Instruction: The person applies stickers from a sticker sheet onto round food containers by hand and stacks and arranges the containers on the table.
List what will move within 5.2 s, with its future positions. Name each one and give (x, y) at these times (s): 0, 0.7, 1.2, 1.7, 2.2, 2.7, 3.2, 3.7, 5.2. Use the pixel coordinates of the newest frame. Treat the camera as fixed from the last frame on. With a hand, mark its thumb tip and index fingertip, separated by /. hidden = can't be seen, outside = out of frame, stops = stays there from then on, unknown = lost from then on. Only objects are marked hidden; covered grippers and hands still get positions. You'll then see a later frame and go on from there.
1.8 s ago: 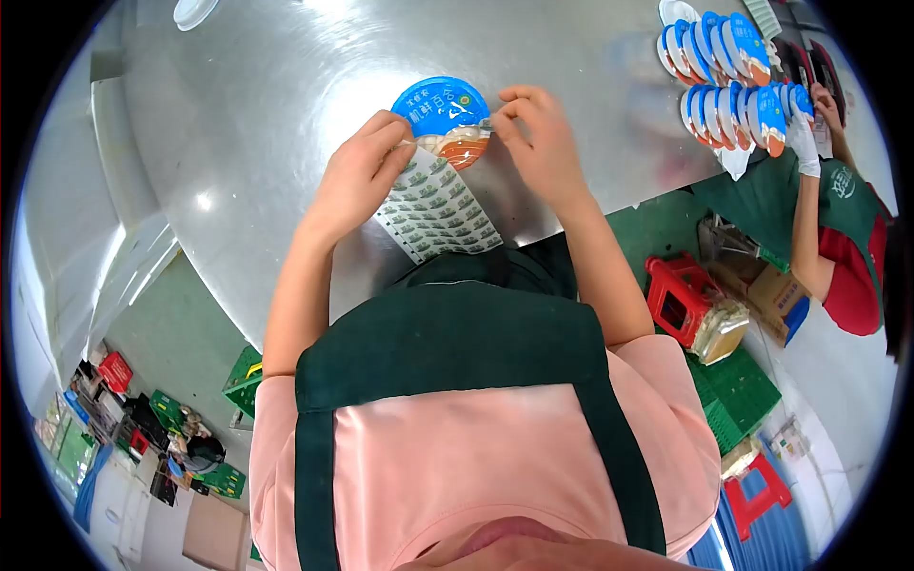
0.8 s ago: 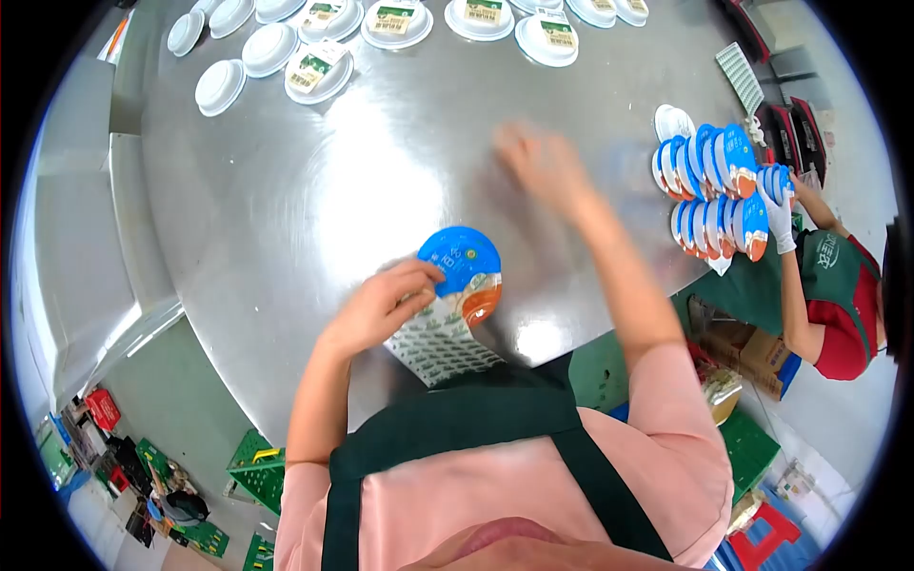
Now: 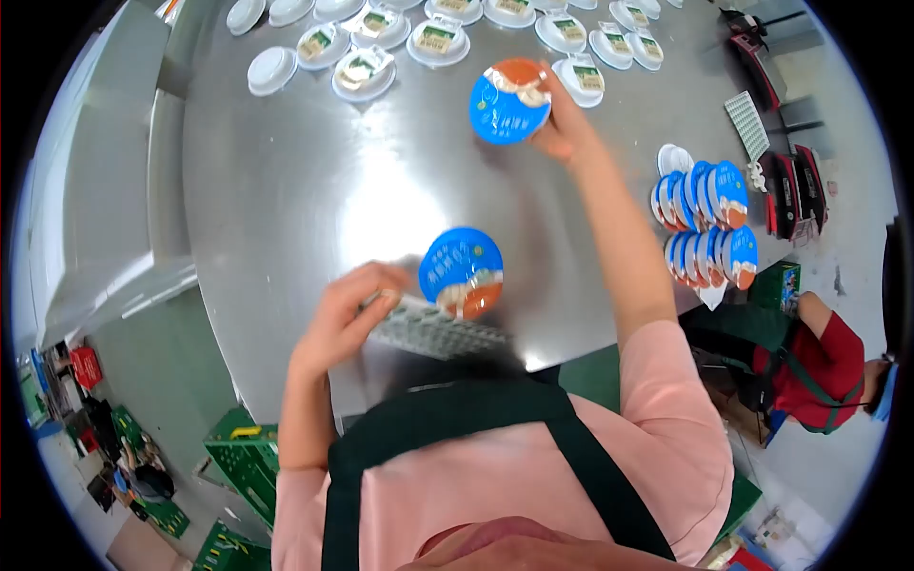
green and white sticker sheet: (433, 331) (470, 385) (442, 372) (460, 374) (457, 351) (461, 345) (451, 330) (448, 362) (457, 396)
round blue-lidded food container: (511, 101) (494, 330) (456, 273) (456, 273) (459, 274) (470, 274) (472, 265) (470, 282) hidden
round blue-lidded food container: (578, 80) (578, 80) (578, 80) (578, 80) (578, 80) (578, 80) (589, 101) (614, 164) (467, 292)
left hand: (397, 299)/(399, 298) (449, 358)/(445, 354) (392, 336)/(386, 341) (431, 327)/(421, 332) (431, 299)/(426, 300) (432, 302)/(428, 306) (421, 304)/(418, 308) (410, 331)/(403, 335) (419, 349)/(408, 354)
right hand: (540, 58)/(502, 71) (475, 329)/(482, 291) (494, 264)/(509, 254) (481, 330)/(489, 324) (483, 268)/(495, 243) (564, 107)/(566, 99) (576, 103)/(590, 79) (666, 150)/(612, 135) (469, 391)/(470, 360)

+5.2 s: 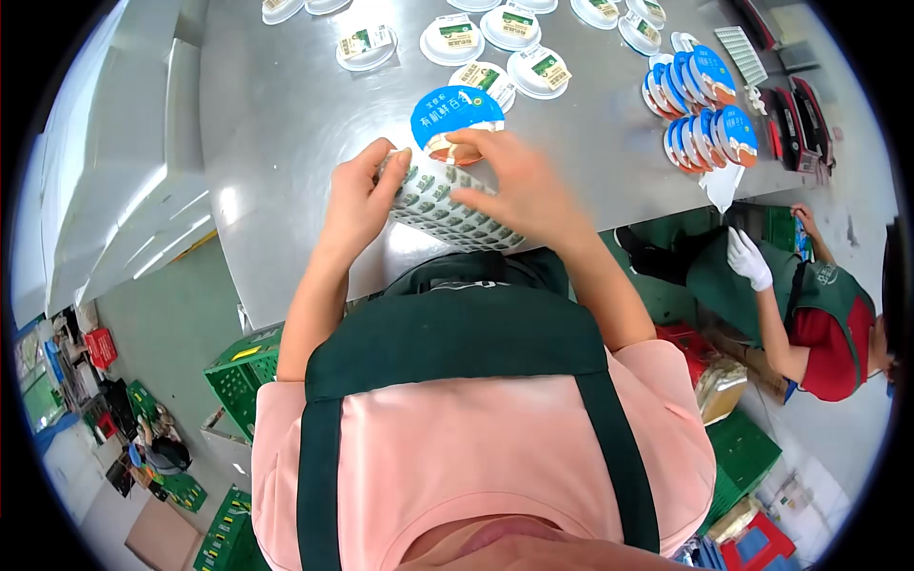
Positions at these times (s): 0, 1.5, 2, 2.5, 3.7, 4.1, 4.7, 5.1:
green and white sticker sheet: (448, 206) (472, 207) (470, 204) (479, 191) (455, 202) (452, 212) (452, 208) (461, 209)
round blue-lidded food container: (538, 71) (538, 71) (538, 71) (538, 71) (574, 75) (490, 85) (457, 116) (462, 118)
left hand: (409, 157)/(401, 174) (456, 185)/(443, 186) (447, 172)/(438, 169) (444, 167)/(438, 165) (407, 181)/(395, 187) (405, 190)/(395, 195) (407, 185)/(397, 190) (422, 183)/(413, 183)
right hand: (459, 186)/(458, 150) (491, 189)/(494, 179) (478, 124)/(485, 105) (490, 106)/(491, 102) (623, 59)/(573, 51) (506, 64)/(499, 51) (488, 100)/(501, 75) (475, 191)/(465, 175)

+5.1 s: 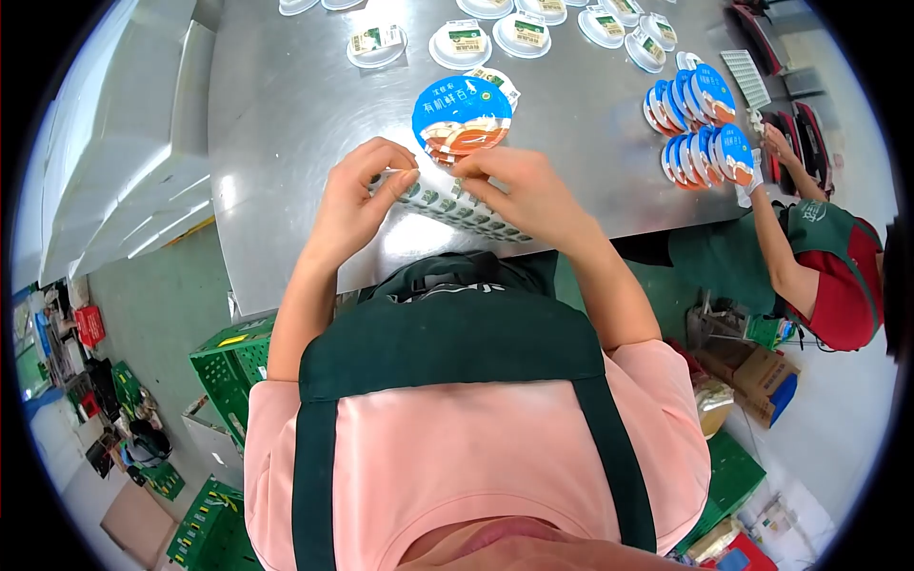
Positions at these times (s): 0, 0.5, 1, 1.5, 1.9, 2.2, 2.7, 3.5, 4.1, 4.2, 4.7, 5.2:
green and white sticker sheet: (454, 204) (472, 202) (472, 190) (477, 177) (481, 178) (478, 194) (475, 215) (461, 205) (452, 196) (449, 190) (472, 211) (477, 173)
round blue-lidded food container: (496, 86) (496, 86) (496, 86) (496, 86) (497, 78) (533, 92) (576, 88) (457, 104) stops
left hand: (418, 176)/(409, 175) (438, 176)/(426, 176) (440, 166)/(434, 164) (437, 164)/(429, 164) (441, 166)/(434, 165) (439, 179)/(428, 184) (425, 197)/(413, 201) (412, 188)/(400, 192) (418, 165)/(412, 172) (417, 162)/(411, 169) (439, 168)/(425, 167) (444, 150)/(434, 152)
right hand: (469, 188)/(461, 171) (495, 104)/(504, 102) (479, 112)/(492, 95) (497, 80)/(492, 66) (488, 102)/(478, 79) (513, 112)/(513, 84) (612, 81)/(576, 71) (496, 107)/(509, 78) (490, 194)/(478, 174) (492, 188)/(479, 167) (515, 87)/(520, 91) (493, 85)/(510, 68)

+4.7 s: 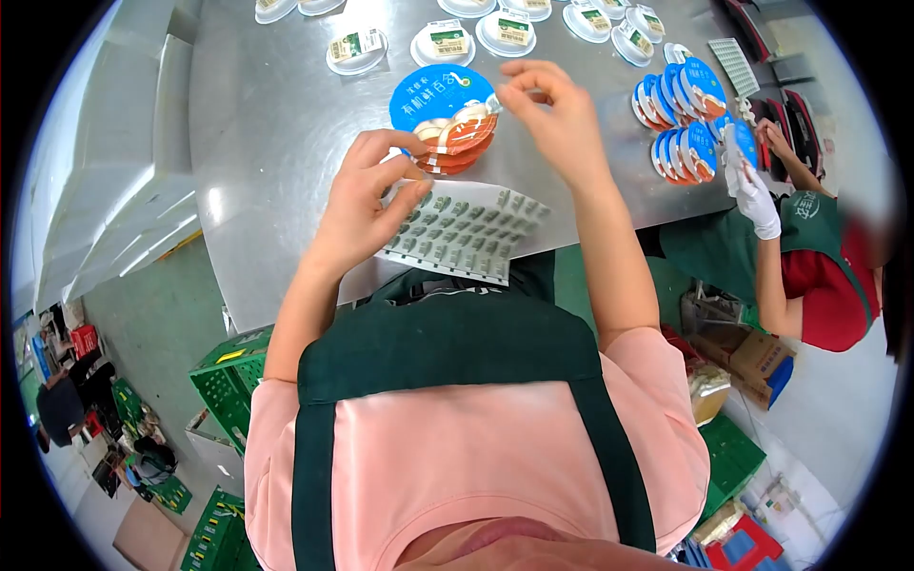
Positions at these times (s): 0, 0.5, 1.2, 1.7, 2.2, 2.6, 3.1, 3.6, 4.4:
green and white sticker sheet: (461, 230) (465, 189) (460, 198) (444, 190) (495, 230) (506, 250) (505, 235) (505, 207) (513, 244)
round blue-lidded food container: (443, 44) (443, 44) (443, 44) (435, 44) (560, 113) (548, 145) (549, 157) stops
left hand: (425, 188)/(411, 188) (429, 167)/(419, 170) (403, 190)/(393, 191) (388, 190)/(373, 196) (433, 219)/(418, 219) (452, 236)/(439, 235) (451, 216)/(437, 215) (455, 187)/(445, 190) (491, 231)/(491, 222)
right hand: (501, 98)/(506, 101) (478, 93)/(495, 73) (493, 34)/(496, 38) (422, 60)/(419, 32) (597, 95)/(557, 90) (553, 143)/(555, 123) (542, 147)/(554, 139) (573, 145)/(578, 152) (534, 236)/(526, 220)

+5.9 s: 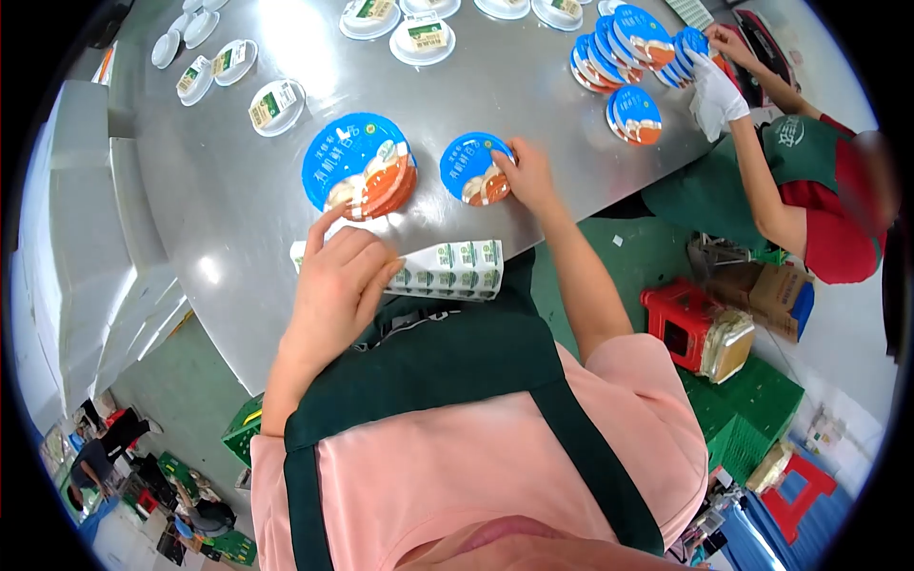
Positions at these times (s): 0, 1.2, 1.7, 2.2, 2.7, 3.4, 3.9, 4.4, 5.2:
green and white sticker sheet: (411, 270) (386, 282) (412, 305) (405, 277) (410, 282) (417, 282) (405, 278) (396, 274) (368, 256)
round blue-lidded food container: (423, 40) (478, 74) (504, 149) (473, 179) (478, 182) (478, 182) (478, 182) (479, 175) (469, 176)
left hand: (391, 261)/(388, 261) (351, 295)/(347, 287) (384, 301)/(380, 299) (387, 270)/(383, 267) (408, 271)/(407, 264) (419, 286)/(428, 283) (410, 273)/(408, 276) (395, 271)/(391, 272) (358, 270)/(352, 260)
right hand: (492, 154)/(501, 152) (521, 40)/(467, 51) (523, 128)/(512, 125) (475, 158)/(477, 127) (447, 269)/(434, 253) (458, 290)/(456, 277) (523, 175)/(524, 173) (499, 177)/(519, 159) (491, 2)/outside

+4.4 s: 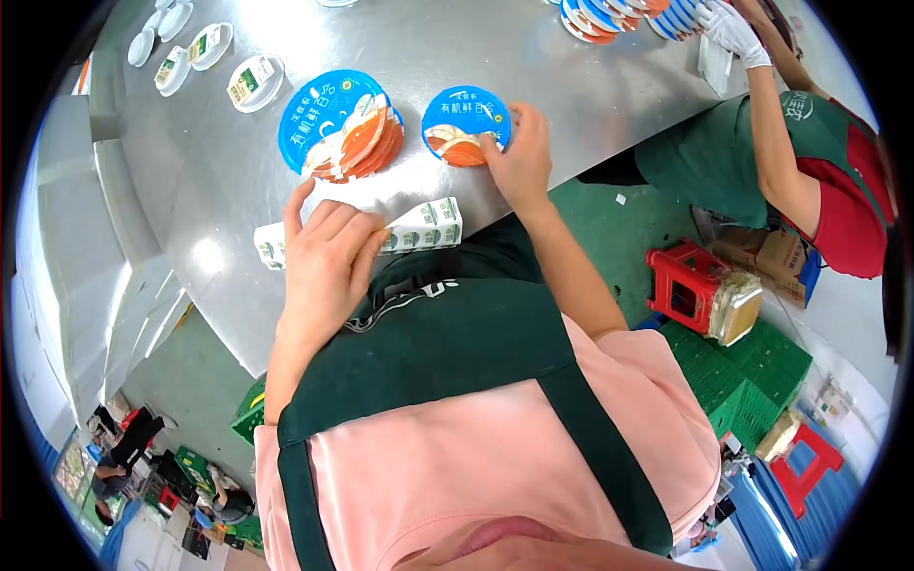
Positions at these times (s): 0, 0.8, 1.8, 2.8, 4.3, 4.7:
green and white sticker sheet: (380, 233) (347, 215) (372, 267) (372, 260) (378, 248) (372, 244)
round blue-lidded food container: hidden outside (505, 64) (462, 134) stops
left hand: (379, 230)/(374, 231) (337, 231)/(330, 221) (362, 281)/(354, 275) (393, 266)/(386, 257) (405, 245)/(404, 241) (397, 242)/(401, 240)
right hand: (489, 128)/(510, 109) outside (545, 44)/(507, 36) (436, 252)/(419, 242) (444, 246)/(433, 225) (435, 244)/(433, 230)

